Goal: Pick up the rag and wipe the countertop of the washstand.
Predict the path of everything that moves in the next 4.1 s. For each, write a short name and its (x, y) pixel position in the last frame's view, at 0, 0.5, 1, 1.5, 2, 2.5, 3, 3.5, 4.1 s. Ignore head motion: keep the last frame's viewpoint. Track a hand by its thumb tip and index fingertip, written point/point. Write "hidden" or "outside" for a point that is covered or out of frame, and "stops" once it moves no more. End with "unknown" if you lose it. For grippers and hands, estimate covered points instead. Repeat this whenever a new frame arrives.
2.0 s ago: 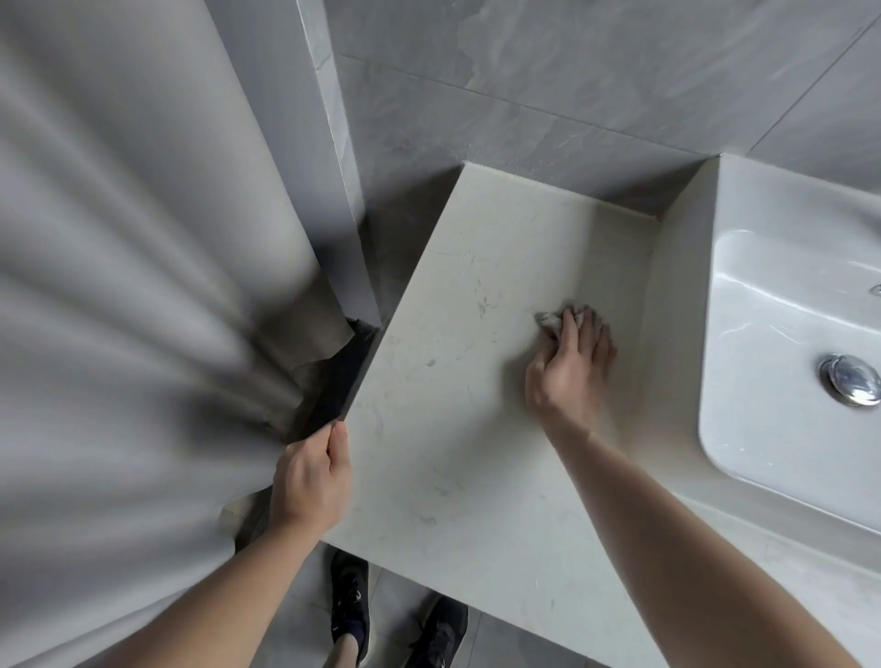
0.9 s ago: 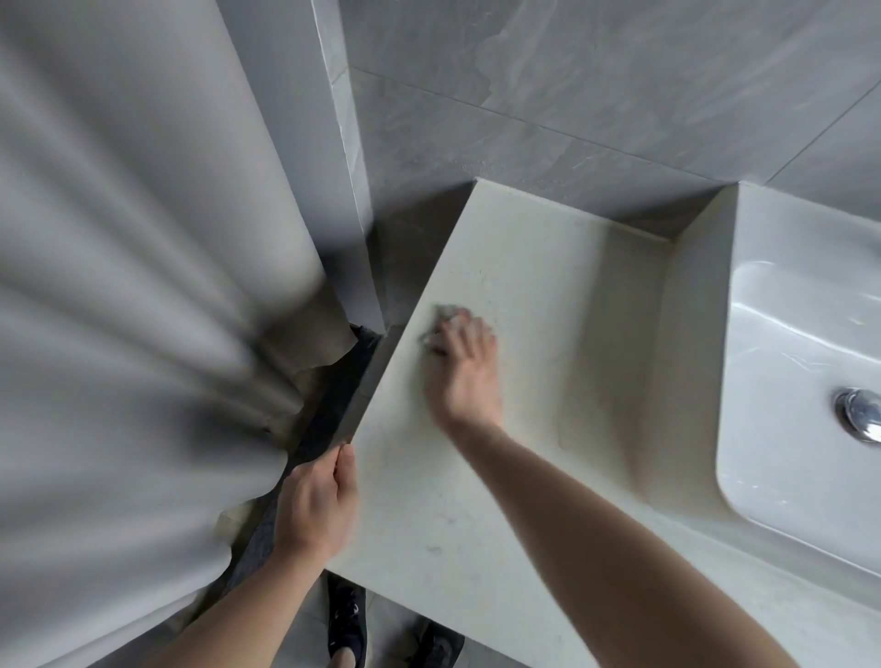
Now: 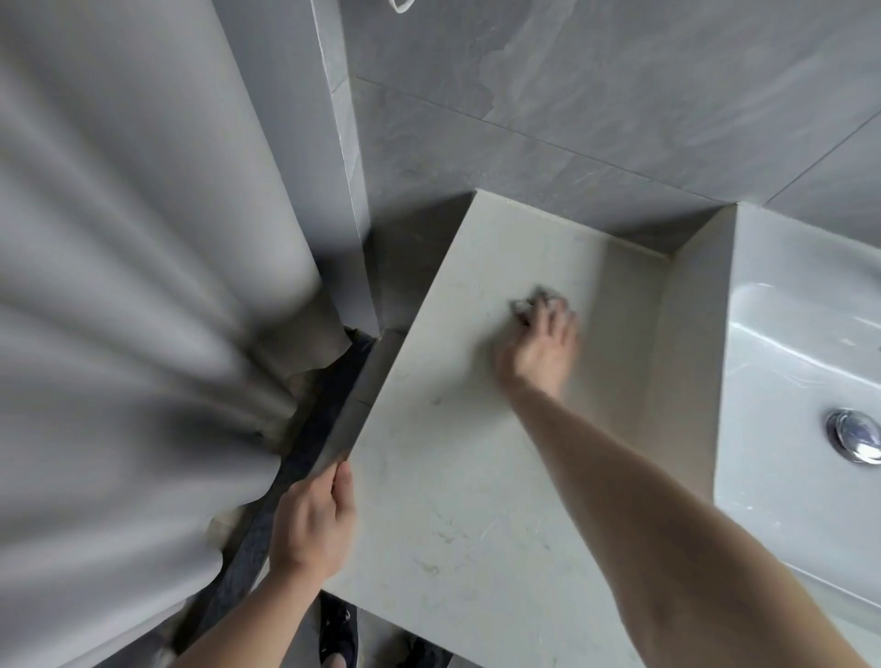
small grey rag: (537, 306) (521, 282) (511, 282) (555, 272) (538, 249) (535, 241) (542, 232) (522, 224) (531, 226)
right hand: (516, 350)/(540, 307) (534, 314)/(515, 287) (500, 317)/(506, 291) (559, 302)/(545, 281) (525, 282)/(542, 248) (537, 267)/(527, 248) (528, 264)/(547, 233) (525, 252)/(512, 230) (511, 259)/(532, 227)

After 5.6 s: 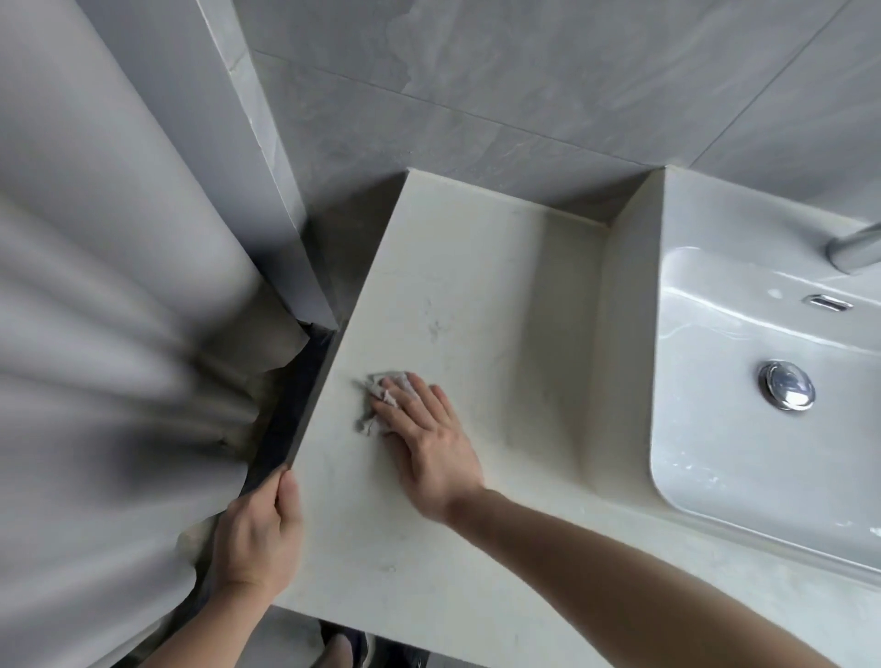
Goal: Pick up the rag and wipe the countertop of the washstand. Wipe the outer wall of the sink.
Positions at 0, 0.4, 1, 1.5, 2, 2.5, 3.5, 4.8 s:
small grey rag: (385, 399) (410, 432) (541, 439) (604, 367) (670, 227) hidden hidden (697, 543)
left hand: (288, 474)/(294, 479) (285, 474)/(289, 467) (285, 481)/(288, 477) (290, 472)/(293, 460) (452, 439)/(364, 350) (454, 441)/(366, 354) (454, 449)/(376, 352) (631, 426)/(594, 371)
right hand: (401, 445)/(377, 400) (449, 460)/(404, 431) (579, 482)/(540, 431) (659, 423)/(593, 353) (726, 263)/(666, 209) (623, 268)/(620, 270) (623, 474)/(620, 466) (699, 554)/(718, 529)

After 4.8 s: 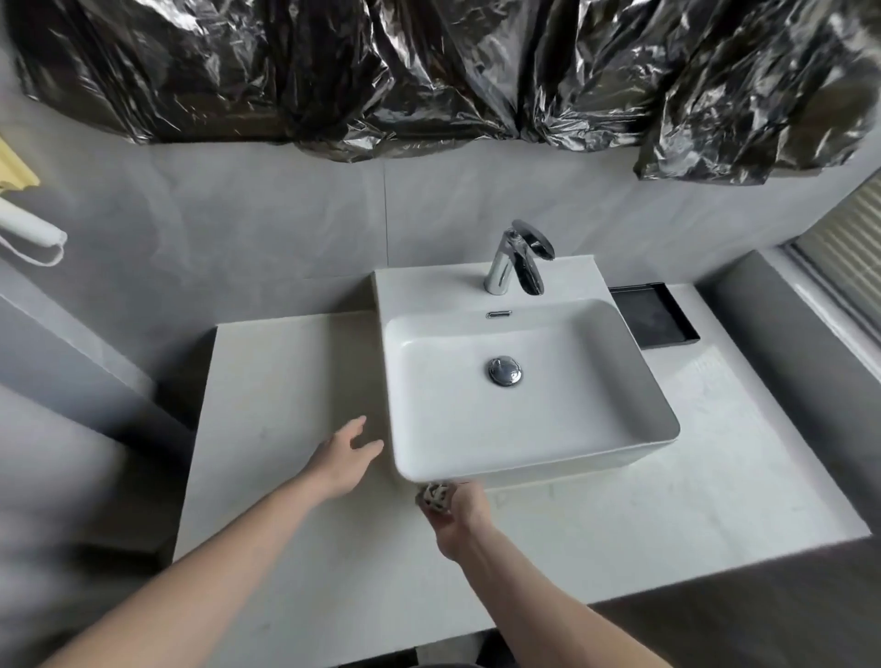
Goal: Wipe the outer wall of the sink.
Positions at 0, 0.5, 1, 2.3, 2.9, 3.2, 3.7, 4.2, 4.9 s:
small grey rag: (436, 497) (512, 483) (648, 460) (673, 401) (667, 387) (636, 335) (599, 266) (642, 382) (653, 393)
left hand: (379, 444)/(361, 419) (395, 460)/(380, 426) (395, 466)/(397, 438) (401, 464)/(397, 430) (401, 471)/(389, 459) (395, 469)/(378, 455) (386, 478)/(380, 468) (389, 476)/(374, 468) (397, 471)/(384, 460)
right hand: (444, 504)/(440, 483) (516, 476)/(511, 459) (651, 456)/(646, 434) (686, 417)/(661, 410) (682, 395)/(658, 393) (643, 343)/(625, 345) (603, 266)/(586, 272) (649, 377)/(620, 391) (642, 350)/(622, 356)

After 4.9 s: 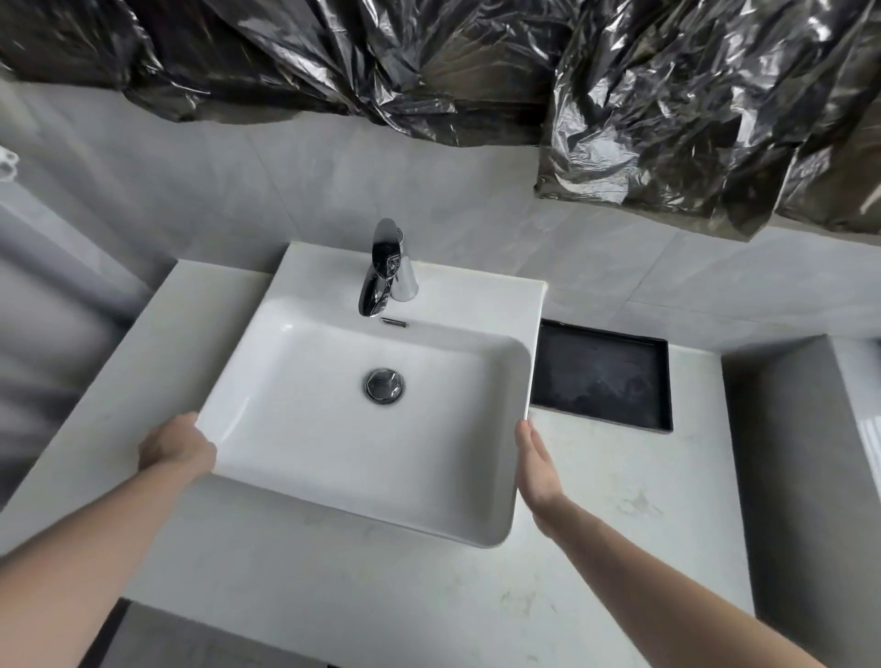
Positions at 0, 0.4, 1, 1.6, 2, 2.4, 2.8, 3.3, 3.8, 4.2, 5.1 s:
small grey rag: (519, 477) (516, 489) (525, 449) (509, 507) (479, 508) (366, 500) (226, 468) (430, 516) (278, 470) (235, 399) (248, 464)
left hand: (195, 448)/(200, 433) (193, 445)/(197, 437) (197, 446)/(201, 435) (194, 447)/(202, 433) (193, 451)/(214, 430) (173, 454)/(197, 448) (186, 436)/(177, 451) (205, 409)/(192, 426) (210, 389)/(222, 402) (214, 388)/(230, 398) (210, 383)/(213, 409)
right hand: (521, 421)/(501, 419) (516, 479)/(490, 513) (501, 451)/(509, 441) (495, 533)/(515, 488) (492, 539)/(477, 499) (380, 518)/(360, 497) (230, 483)/(226, 462) (433, 518)/(429, 504) (281, 477)/(268, 468) (221, 415)/(222, 399) (269, 478)/(245, 474)

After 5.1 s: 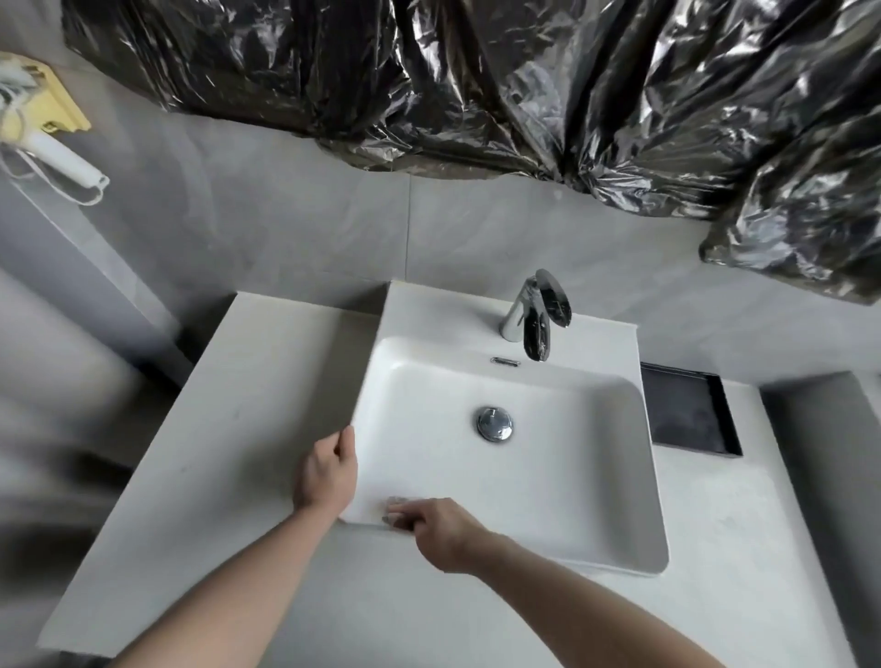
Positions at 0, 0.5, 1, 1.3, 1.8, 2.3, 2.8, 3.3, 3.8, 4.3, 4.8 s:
small grey rag: (396, 512) (601, 534) (597, 435) (558, 383) (452, 356) (550, 378) (579, 356) (592, 324) (615, 330) (566, 335) (600, 365)
left hand: (347, 429)/(345, 456) (346, 429)/(349, 440) (354, 428)/(342, 434) (351, 432)/(349, 439) (354, 426)/(341, 423) (351, 426)/(338, 416) (348, 430)/(337, 418) (343, 434)/(337, 433) stops
right hand: (428, 525)/(391, 523) (622, 558)/(588, 549) (604, 459)/(604, 429) (550, 394)/(557, 377) (461, 363)/(460, 349) (561, 372)/(557, 368) (582, 365)/(583, 351) (569, 353)/(574, 323) (591, 353)/(601, 328) (554, 369)/(531, 341) (599, 406)/(589, 362)

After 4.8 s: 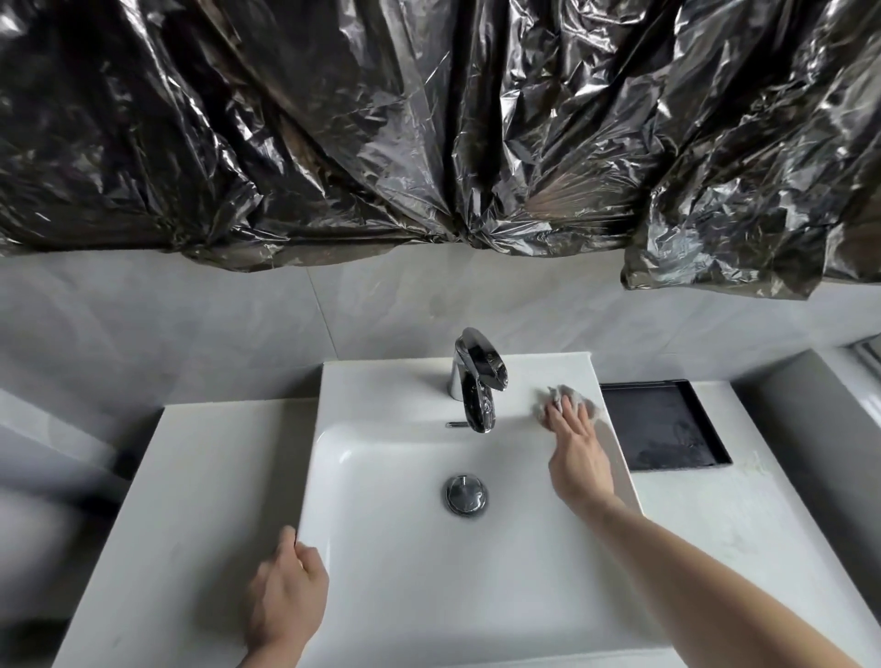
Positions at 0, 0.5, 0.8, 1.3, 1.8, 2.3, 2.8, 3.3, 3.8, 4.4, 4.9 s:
small grey rag: (563, 405) (405, 413) (411, 372) (403, 370) (343, 421) (536, 417) (617, 507) (562, 633) (476, 358) (472, 367) (475, 410)
left hand: (295, 552)/(289, 547) (298, 539)/(299, 550) (298, 535)/(297, 527) (300, 540)/(304, 554) (301, 537)/(302, 554) (299, 540)/(298, 553) (296, 543)/(298, 564) (296, 555)/(295, 583) (297, 557)/(296, 585) (300, 558)/(302, 580) (302, 556)/(303, 577)
right hand: (572, 451)/(552, 404) (415, 457)/(398, 407) (395, 400)/(401, 362) (395, 395)/(400, 364) (376, 453)/(335, 422) (571, 450)/(520, 416) (624, 538)/(618, 556) (588, 643)/(553, 651) (493, 363)/(476, 352) (508, 423)/(474, 372) (494, 460)/(469, 408)

